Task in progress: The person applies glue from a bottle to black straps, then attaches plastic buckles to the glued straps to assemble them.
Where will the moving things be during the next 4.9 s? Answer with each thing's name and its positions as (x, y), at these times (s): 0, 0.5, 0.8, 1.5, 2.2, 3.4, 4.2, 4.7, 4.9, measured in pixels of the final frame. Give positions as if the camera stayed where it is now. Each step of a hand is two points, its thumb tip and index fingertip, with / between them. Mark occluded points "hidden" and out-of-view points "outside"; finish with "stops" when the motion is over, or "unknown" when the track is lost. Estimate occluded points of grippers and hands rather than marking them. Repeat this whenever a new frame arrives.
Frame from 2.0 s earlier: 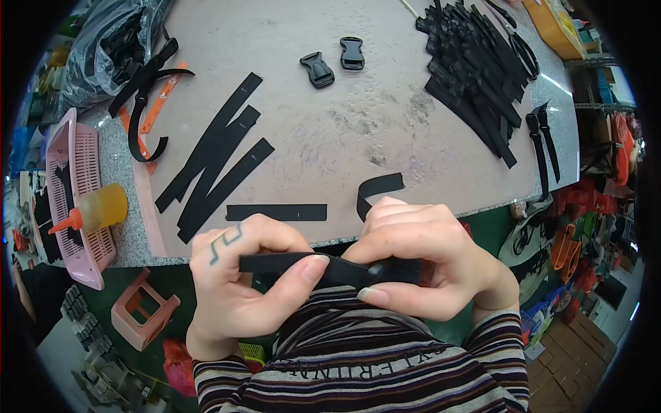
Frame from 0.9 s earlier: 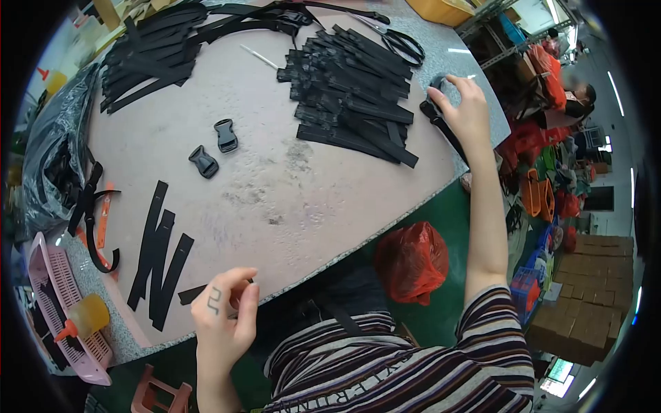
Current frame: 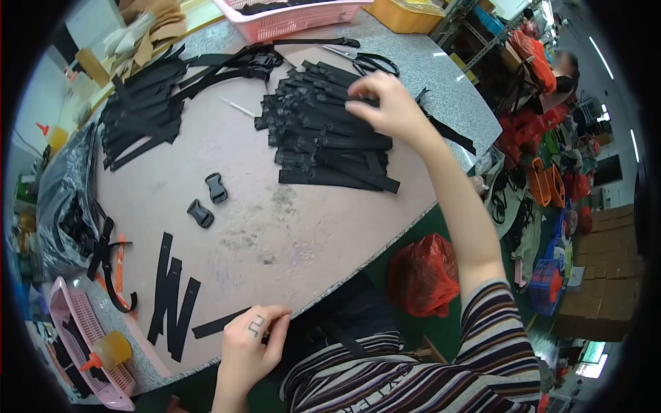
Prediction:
bunch of short black straps: (336, 78) (340, 77) (349, 65) (361, 49) (239, 147) (233, 307) stops
bunch of long black straps: (139, 136) (139, 136) (139, 136) (139, 136) (139, 136) (139, 136) (141, 141) (139, 152) (144, 154)
left hand: (283, 317)/(285, 314) (298, 316)/(298, 312) (300, 311)/(300, 309) (354, 105)/(343, 84) (210, 117)/(244, 98) (261, 326)/(220, 289) (202, 298)/(186, 274) (114, 182)/(129, 167) (117, 199)/(131, 184)
right hand: (351, 108)/(355, 96) (333, 88)/(336, 72) (338, 69)/(343, 58) (350, 46)/(357, 42) (220, 144)/(214, 137) (247, 308)/(246, 300) (141, 148)/(141, 121) (138, 169)/(142, 140) (145, 169)/(150, 145)

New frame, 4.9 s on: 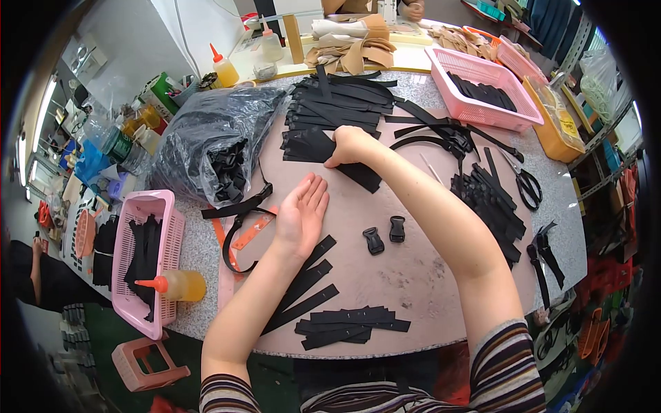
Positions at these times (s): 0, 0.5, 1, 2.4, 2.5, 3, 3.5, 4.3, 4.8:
bunch of long black straps: (330, 155) (302, 186) (300, 278) (320, 288) stops
curved black strap with buckle: (237, 223) (237, 223) (237, 223) (339, 176) (415, 217) (575, 227) (566, 254) stops
black strap with buckle: (239, 205) (239, 205) (239, 205) (342, 231) (379, 213) (573, 226) (551, 240) stops
bunch of black buckled straps: (436, 136) (436, 136) (436, 136) (436, 136) (436, 136) (436, 136) (438, 137) (438, 143) (369, 133)
left hand: (305, 182)/(316, 174) (285, 154)/(310, 142) (312, 304)/(284, 249) (321, 208)/(319, 199) (391, 255)/(402, 238) (379, 329)/(392, 304) (324, 326)/(327, 311) (442, 151)/(447, 138) (420, 105)/(418, 98)
right hand: (328, 169)/(338, 150) (294, 189)/(298, 176) (334, 234)/(332, 226) (390, 217)/(346, 218) (423, 210)/(380, 211) (568, 237)/(568, 239) (466, 142)/(469, 134) (448, 153)/(454, 148) (463, 132)/(464, 125)

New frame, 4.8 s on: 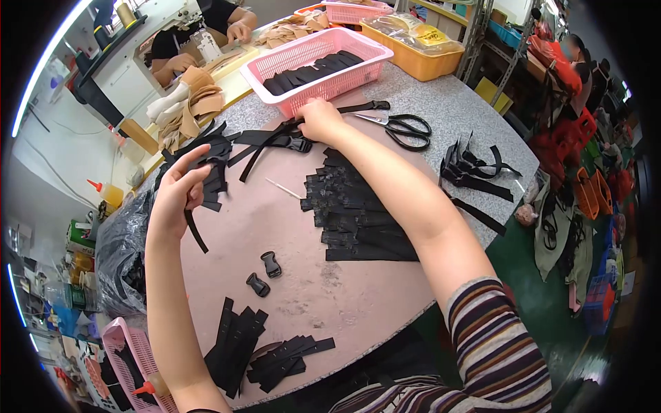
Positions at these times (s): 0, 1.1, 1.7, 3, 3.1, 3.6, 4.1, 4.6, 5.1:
bunch of black buckled straps: (192, 206) (465, 121) (457, 159) stops
black strap with buckle: (281, 140) (281, 140) (281, 140) (249, 247) (243, 273) (239, 348) (237, 378) (229, 385) (239, 396)
left hand: (203, 161)/(209, 148) (342, 269)/(320, 207) (288, 320)/(283, 288) (246, 303)/(225, 286) (275, 320)/(235, 290) (266, 349)/(243, 331) (254, 374)/(249, 365) (248, 387)/(240, 380) (163, 403)/(160, 366)
right hand: (302, 126)/(301, 118) (466, 150)/(468, 154) (476, 140)/(478, 138) (270, 239)/(259, 225) (270, 264)/(256, 252) (272, 333)/(258, 325) (270, 371)/(260, 361) (263, 375)/(253, 362) (269, 385)/(243, 379)

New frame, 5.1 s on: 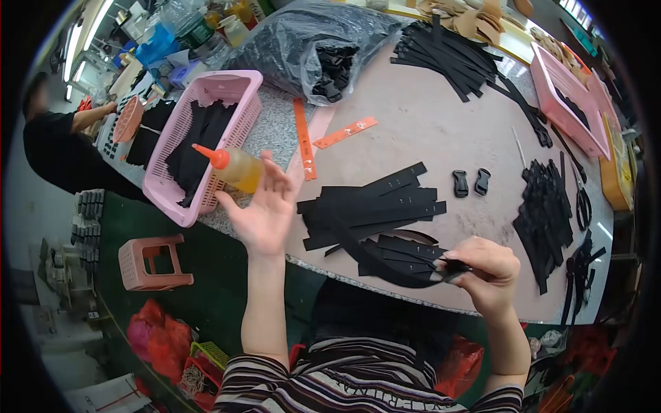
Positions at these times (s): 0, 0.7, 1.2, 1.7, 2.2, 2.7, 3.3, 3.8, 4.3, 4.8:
glue bottle with orange nozzle: (240, 168) (308, 187) (387, 255) (396, 264) (410, 267) (416, 208) (342, 165) (319, 201) (385, 224) (400, 213)
black strap with buckle: (442, 271) (484, 256) (497, 255) (484, 256) (486, 260) (469, 267) (470, 300) (491, 303) (496, 304) (505, 297)
left hand: (212, 190)/(265, 151) (314, 243)/(305, 126) (414, 329)/(364, 177) (373, 358)/(409, 184) (381, 381)/(437, 213) (459, 275)/(381, 120) (383, 193)/(344, 101) (256, 259)/(310, 100) (392, 300)/(390, 143) (390, 259)/(414, 146)
right hand: (444, 280)/(446, 254) (472, 265)/(484, 241) (481, 269)/(489, 242) (471, 269)/(485, 244) (467, 276)/(482, 246) (460, 283)/(461, 258) (470, 285)/(456, 297) (482, 274)/(473, 290) (488, 280)/(478, 294) (502, 274)/(487, 292)

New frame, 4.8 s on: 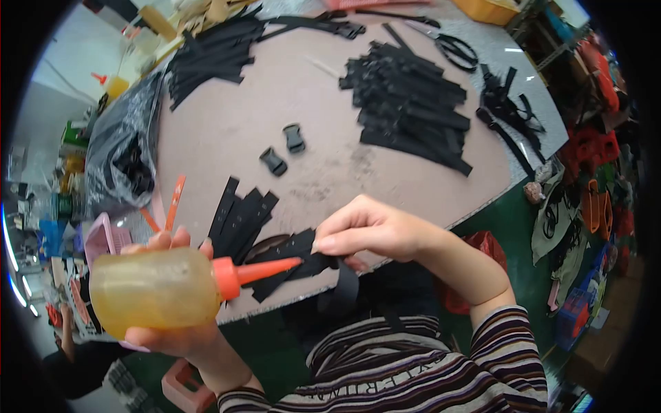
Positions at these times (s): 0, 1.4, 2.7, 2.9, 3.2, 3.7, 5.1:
glue bottle with orange nozzle: (160, 288) (187, 290) (188, 301) (198, 297) (190, 295) (180, 295) (147, 290)
black strap with buckle: (339, 268) (325, 265) (327, 260) (327, 258) (327, 260) (328, 260) (184, 161)
left hand: (126, 346)/(131, 240) (154, 318)/(159, 234) (159, 331)/(162, 252) (169, 329)/(165, 244) (165, 329)/(163, 252) (156, 325)/(155, 244) (212, 266)/(204, 255)
right hand: (321, 243)/(328, 267) (304, 239)/(325, 265) (307, 235)/(300, 257) (307, 234)/(297, 256) (305, 236)/(298, 259) (305, 234)/(298, 256) (346, 36)/(349, 32)

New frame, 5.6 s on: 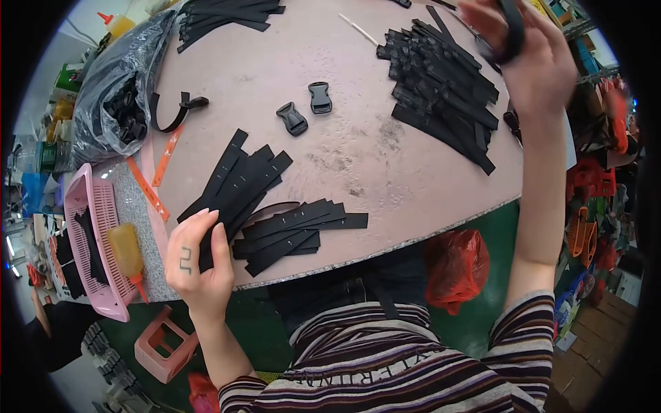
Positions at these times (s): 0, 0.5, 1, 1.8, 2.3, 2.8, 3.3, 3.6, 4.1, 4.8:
glue bottle with orange nozzle: (126, 253) (126, 253) (126, 253) (122, 248) (143, 243) (151, 303) (162, 311) (165, 312) (165, 306) (92, 311)
black strap with buckle: (510, 36) (374, 238) (371, 213) (302, 271) (292, 279) (275, 289) (277, 287) (279, 287) (278, 288) (138, 195)
left hand: (215, 225)/(213, 216) (301, 217)/(295, 207) (313, 229)/(309, 216) (121, 254)/(113, 250) (145, 242)/(132, 237) (133, 341)/(124, 258) (160, 343)/(135, 278) (167, 352)/(139, 283) (161, 339)/(141, 271) (83, 329)/(77, 289)
right hand: (538, 11)/outside (387, 242)/(365, 226) (387, 207)/(368, 211) (301, 288)/(297, 269) (297, 291)/(282, 273) (289, 297)/(270, 280) (295, 298)/(273, 278) (297, 299)/(276, 277) (298, 301)/(275, 279) (148, 209)/(132, 183)

